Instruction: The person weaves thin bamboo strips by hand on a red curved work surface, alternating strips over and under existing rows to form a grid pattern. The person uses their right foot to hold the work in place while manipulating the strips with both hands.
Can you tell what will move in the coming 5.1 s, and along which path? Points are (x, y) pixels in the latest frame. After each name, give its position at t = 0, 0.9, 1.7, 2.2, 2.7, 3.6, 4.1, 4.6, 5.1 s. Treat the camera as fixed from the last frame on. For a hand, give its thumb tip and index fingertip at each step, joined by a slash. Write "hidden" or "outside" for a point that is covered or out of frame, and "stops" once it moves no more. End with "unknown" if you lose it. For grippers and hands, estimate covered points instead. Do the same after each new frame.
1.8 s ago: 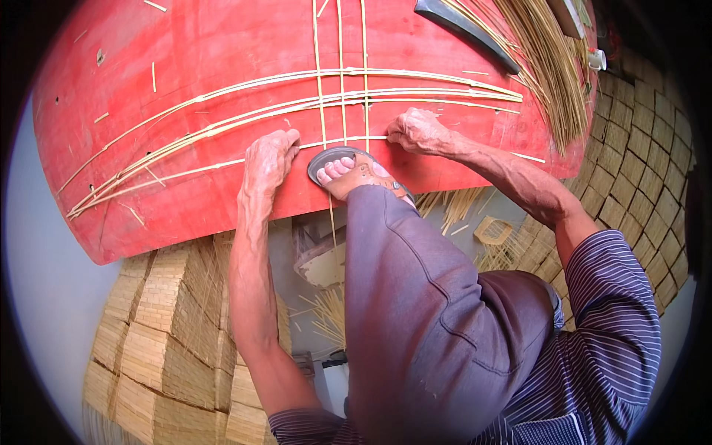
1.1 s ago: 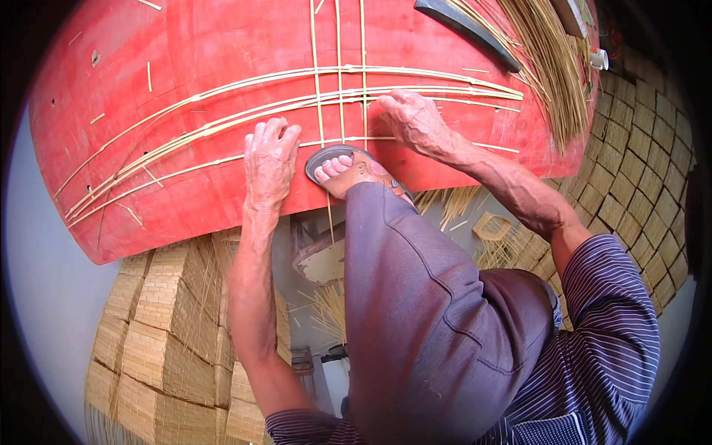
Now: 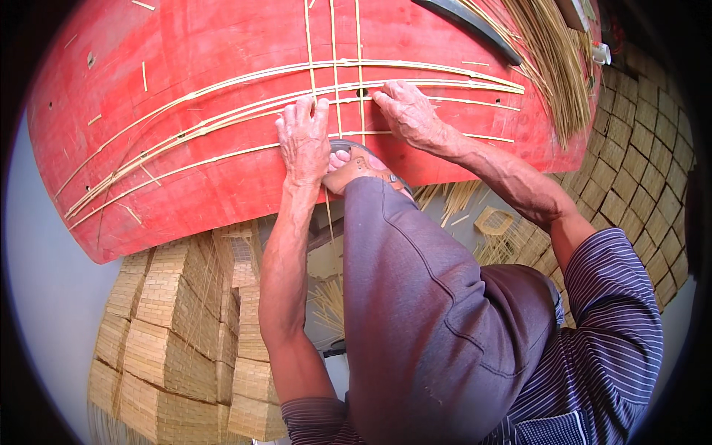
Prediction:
thin bamboo strip: (308, 105) (310, 119) stops
left hand: (320, 118)/(324, 99) (323, 131)/(325, 115) (306, 112)/(304, 93) (306, 105)/(306, 94) (295, 104)/(299, 99) (303, 111)/(302, 98) (293, 94)/(289, 93) (289, 93)/(286, 87) (293, 59)/(287, 52)
right hand: (384, 109)/(381, 102) (388, 125)/(387, 121) (387, 92)/(385, 86) (385, 92)/(388, 91) (386, 96)/(380, 98) (382, 96)/(392, 95) (386, 85)/(389, 81) (386, 84)/(393, 84) (378, 53)/(383, 49)

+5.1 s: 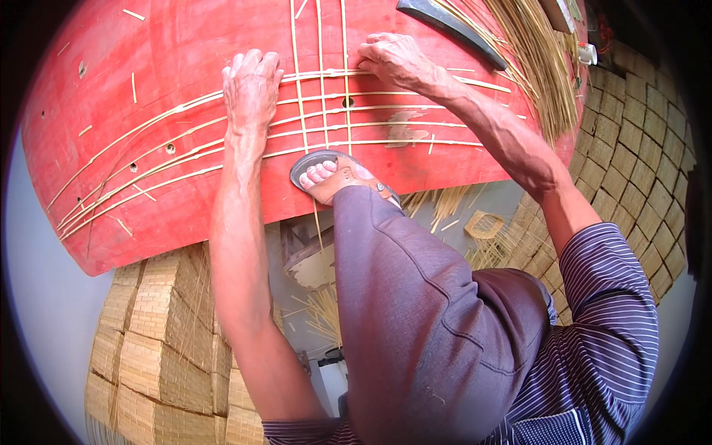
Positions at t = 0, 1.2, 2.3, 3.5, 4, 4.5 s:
thin bamboo strip: (293, 75) (289, 63) (282, 61) stops
left hand: (279, 71)/(274, 64) (283, 61)/(274, 51) (282, 94)/(281, 78) (286, 102)/(283, 84) (283, 101)/(279, 83) (275, 139)/(269, 132)
right hand: (363, 63)/(369, 59) (355, 55)/(355, 52) (359, 77)/(367, 69) (362, 91)/(361, 80) (360, 91)/(360, 81) (417, 117)/(424, 115)

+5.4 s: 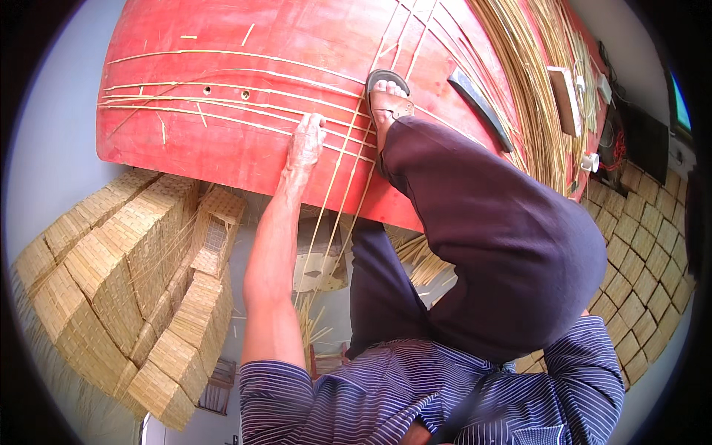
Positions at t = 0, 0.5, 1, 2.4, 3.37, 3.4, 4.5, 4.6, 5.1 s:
thin bamboo strip: (334, 133) (334, 133) (334, 133) (306, 144) (323, 139) (323, 139) (327, 135) (332, 133) (333, 127)
thin bamboo strip: (352, 93) (352, 93) (352, 93) (323, 104) (333, 102) (334, 102) (337, 99) (343, 99) (343, 99)
thin bamboo strip: (357, 80) (357, 80) (357, 80) (357, 80) (357, 80) (357, 80) (341, 84) (347, 85) (356, 63)
left hand: (321, 129)/(321, 123) (284, 133)/(274, 131) (290, 129)/(285, 132) (259, 112)/(269, 104) (248, 106)/(266, 93) (247, 106)/(265, 93) (227, 91)/(257, 74) (238, 84)/(257, 68) (213, 87)/(232, 65)
right hand: (406, 121)/(408, 121) (385, 99)/(389, 100) (330, 115)/(335, 107) (307, 118)/(308, 114) (321, 96)/(323, 90) (321, 95)/(322, 89) (333, 92)/(327, 87) (335, 94)/(327, 88) (449, 60)/(450, 60)

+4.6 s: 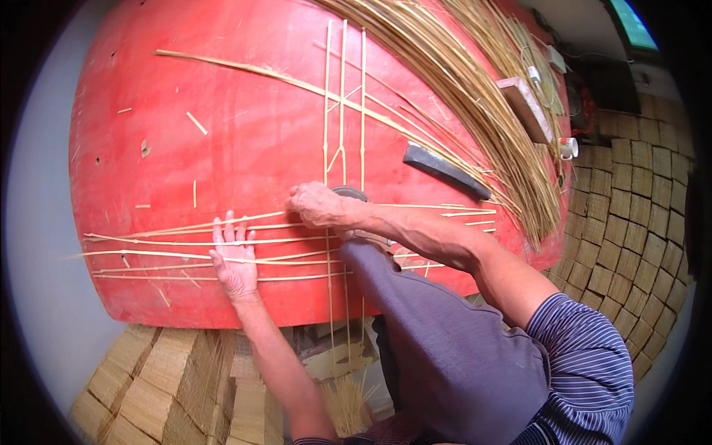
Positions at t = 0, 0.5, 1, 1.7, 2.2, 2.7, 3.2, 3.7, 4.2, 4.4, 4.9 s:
thin bamboo strip: hidden hidden hidden hidden (296, 93) (272, 202) (247, 194) (269, 182) (285, 190) stops
left hand: (209, 252)/(220, 217) (189, 264)/(195, 226) (184, 272)/(188, 233) (175, 275)/(186, 235) (185, 265)/(195, 236) (198, 247)/(203, 230) (197, 271)/(201, 260) (245, 285)/(242, 278) (272, 300)/(270, 294) (274, 301)/(272, 295) (276, 302)/(280, 297)
right hand: (303, 214)/(293, 209) (402, 125)/(402, 125) (428, 78)/(431, 80) (449, 62)/(450, 64) (302, 108)/(299, 101) (279, 209)/(281, 201) (260, 186)/(262, 181) (276, 160)/(272, 148) (285, 165)/(278, 149) stops

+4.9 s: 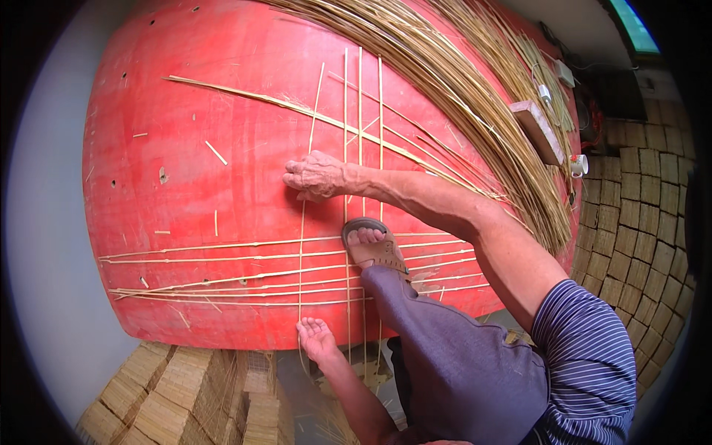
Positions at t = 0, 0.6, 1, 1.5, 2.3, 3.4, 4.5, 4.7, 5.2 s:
thin bamboo strip: (303, 218) (306, 220) (305, 246) (330, 224) stops
thin bamboo strip: hidden hidden hidden hidden hidden hidden (566, 119) (603, 126) (511, 66)
left hand: (294, 326)/(297, 321) (300, 323)/(305, 322) (309, 312)/(300, 307) (341, 308)/(329, 302) (284, 306)/(282, 301) (252, 299)/(242, 275) (235, 307)/(232, 279) (236, 306)/(232, 278) (239, 303)/(237, 274)
right hand: (303, 201)/(295, 182) (306, 199)/(299, 183) (310, 228)/(304, 222) (334, 213)/(336, 207) (308, 257)/(307, 247) (304, 256)/(300, 255) (557, 113)/(559, 114) (600, 116)/(595, 120) (507, 69)/(507, 78)

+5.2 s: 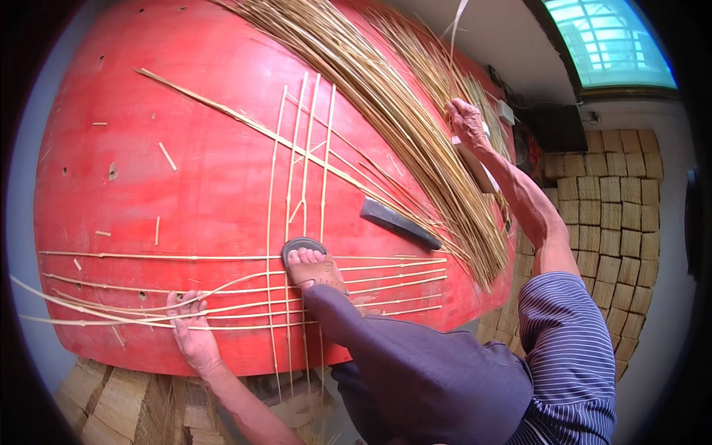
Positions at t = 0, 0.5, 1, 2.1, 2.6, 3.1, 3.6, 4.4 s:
thin bamboo strip: (452, 100) (278, 150) (202, 273) (235, 243) (233, 244) (232, 250) (233, 252) (237, 264)
left hand: (175, 320)/(173, 290) (162, 324)/(177, 297) (175, 329)/(171, 316) (234, 373)/(233, 363) (233, 384)/(233, 373) (236, 392)/(237, 382) (243, 379)/(251, 374) (251, 335)/(235, 330)
right hand: (447, 103)/(447, 112) (287, 156)/(271, 155) (256, 235)/(255, 228) (236, 203)/(237, 189) (233, 189)/(233, 174) (233, 189)/(235, 174) (233, 187)/(233, 176) (238, 241)/(238, 231)

